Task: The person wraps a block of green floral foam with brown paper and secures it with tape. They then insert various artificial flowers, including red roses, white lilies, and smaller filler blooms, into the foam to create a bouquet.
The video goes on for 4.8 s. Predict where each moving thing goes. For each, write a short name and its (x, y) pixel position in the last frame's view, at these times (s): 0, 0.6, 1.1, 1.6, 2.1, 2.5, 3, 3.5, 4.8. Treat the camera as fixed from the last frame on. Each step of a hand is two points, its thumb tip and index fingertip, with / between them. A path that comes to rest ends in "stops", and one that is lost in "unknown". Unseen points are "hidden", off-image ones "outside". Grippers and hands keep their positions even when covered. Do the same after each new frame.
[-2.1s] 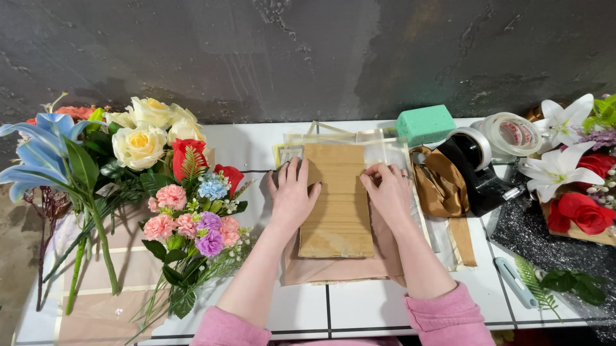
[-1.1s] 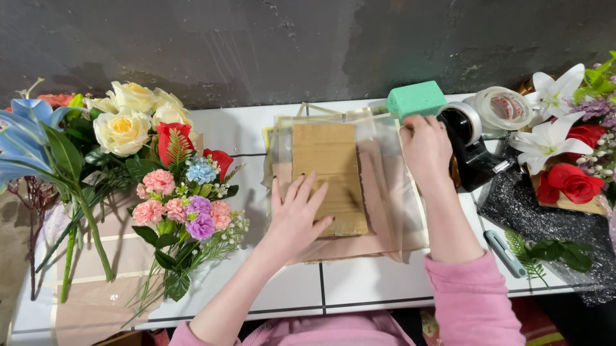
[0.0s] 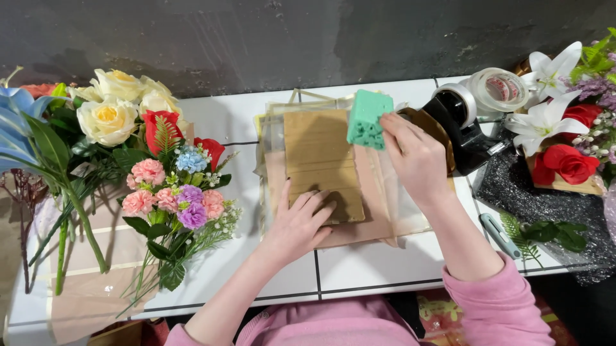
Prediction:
green floral foam block: (370, 119) (390, 134) (389, 131) (334, 184) (328, 184) (325, 194) (326, 189) (330, 188) (327, 205)
brown cardboard piece: (322, 166) (313, 131) (328, 174) (329, 172) (329, 172) (328, 171) (327, 171) (331, 167) (328, 191)
left hand: (327, 228)/(333, 204) (257, 163)/(264, 151) (326, 225)/(329, 220) (298, 229)/(295, 210) (334, 236)/(330, 232) (308, 237)/(300, 223) (309, 213)/(311, 182) (312, 206)/(317, 185) (313, 205)/(305, 198)
right hand: (387, 129)/(379, 123) (414, 147)/(406, 145) (382, 158)/(408, 135) (362, 209)/(355, 175) (353, 209)/(343, 175) (351, 216)/(341, 180) (353, 210)/(341, 180) (360, 134)/(358, 113) (342, 217)/(340, 185)

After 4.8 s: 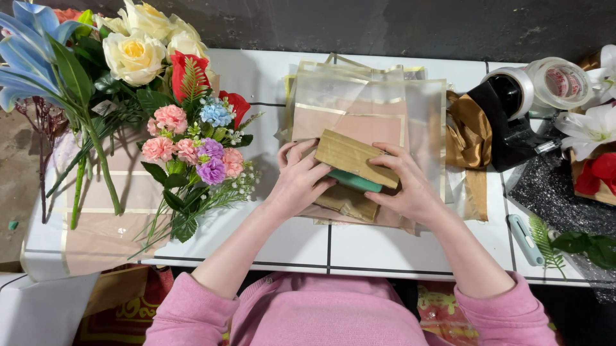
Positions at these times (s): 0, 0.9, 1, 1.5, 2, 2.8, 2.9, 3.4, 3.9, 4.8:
left hand: (337, 178)/(330, 170) (325, 183)/(339, 140) (330, 187)/(340, 138) (327, 184)/(338, 143) (328, 187)/(335, 143) (333, 191)/(352, 159) (327, 183)/(351, 158) stops
right hand: (366, 195)/(371, 161) (359, 197)/(379, 144) (363, 191)/(380, 145) (357, 199)/(377, 144) (358, 194)/(368, 149) (359, 190)/(359, 160) (361, 190)/(360, 158) (359, 214)/(360, 210) (364, 207)/(362, 209) (369, 203)/(373, 207)

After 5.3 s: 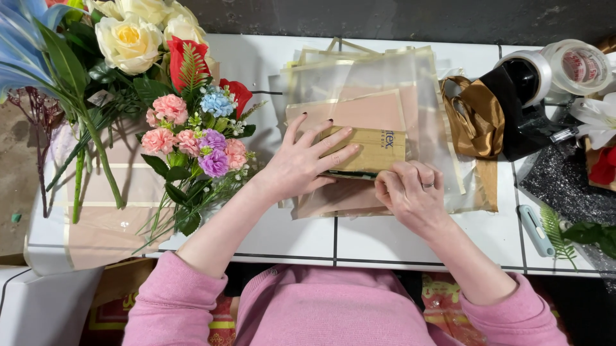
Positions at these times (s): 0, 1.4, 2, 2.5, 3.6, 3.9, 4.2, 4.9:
left hand: (332, 182)/(359, 149) (339, 177)/(360, 150) (345, 177)/(357, 148) (347, 177)/(359, 148) (357, 168)/(362, 139) (359, 165)/(361, 143) (359, 162)/(359, 146) (355, 177)/(362, 141)
right hand: (386, 176)/(388, 182) (364, 173)/(362, 150) (362, 178)/(365, 140) (361, 175)/(362, 144) (379, 166)/(369, 140) (381, 166)/(374, 142) (381, 164)/(373, 144) (381, 159)/(373, 142)

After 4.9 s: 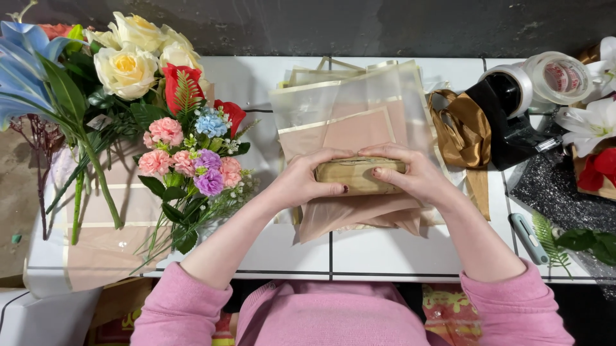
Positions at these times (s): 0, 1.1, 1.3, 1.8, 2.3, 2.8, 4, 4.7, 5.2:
brown cardboard piece: (359, 176) (365, 150) (366, 151) (371, 150) stops
black tape dispenser: (506, 118) (506, 118) (506, 118) (506, 118) (506, 118) (506, 118) (493, 116) (498, 121) (498, 121)
left hand: (346, 191)/(351, 156) (357, 168)/(356, 136) (358, 168)/(356, 139) (360, 167)/(358, 139) (360, 168)/(356, 140) (355, 164)/(355, 142) (362, 170)/(358, 143) (356, 166)/(357, 144) (357, 165)/(358, 143)
right hand: (370, 172)/(362, 156) (377, 148)/(374, 128) (375, 148)/(373, 130) (473, 107)/(474, 109) (466, 131)/(463, 134) (566, 133)/(562, 127) (473, 155)/(527, 141) (540, 120)/(526, 131) (545, 115)/(540, 122)

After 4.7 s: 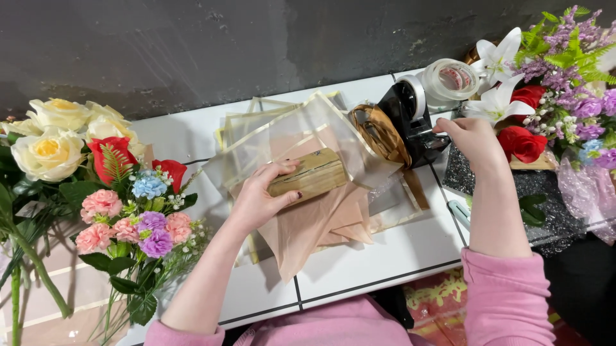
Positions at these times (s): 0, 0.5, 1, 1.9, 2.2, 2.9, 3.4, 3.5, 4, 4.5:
right hand: (440, 122)/(435, 132) (439, 118)/(441, 123) (456, 157)/(454, 153) (444, 163)/(446, 161) (443, 166)/(446, 165) (327, 177)/(327, 174) (305, 178)/(310, 175) (307, 175)/(311, 173) (303, 173)/(311, 171) (304, 171)/(302, 167)

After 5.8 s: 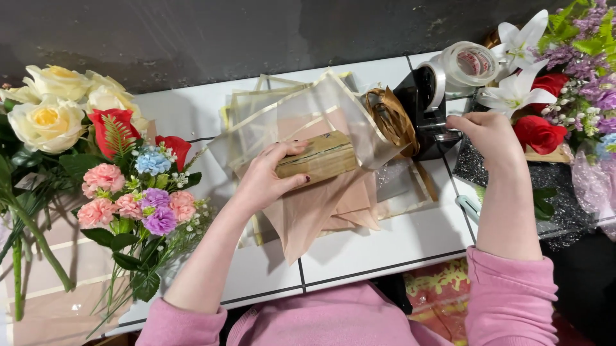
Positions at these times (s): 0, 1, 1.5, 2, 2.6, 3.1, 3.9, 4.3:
right hand: (449, 119)/(448, 126) (462, 121)/(461, 125) (471, 136)/(466, 145) (455, 156)/(458, 159) (446, 161)/(450, 161) (439, 160)/(440, 157) (337, 155)/(344, 156) (330, 152)/(355, 146)

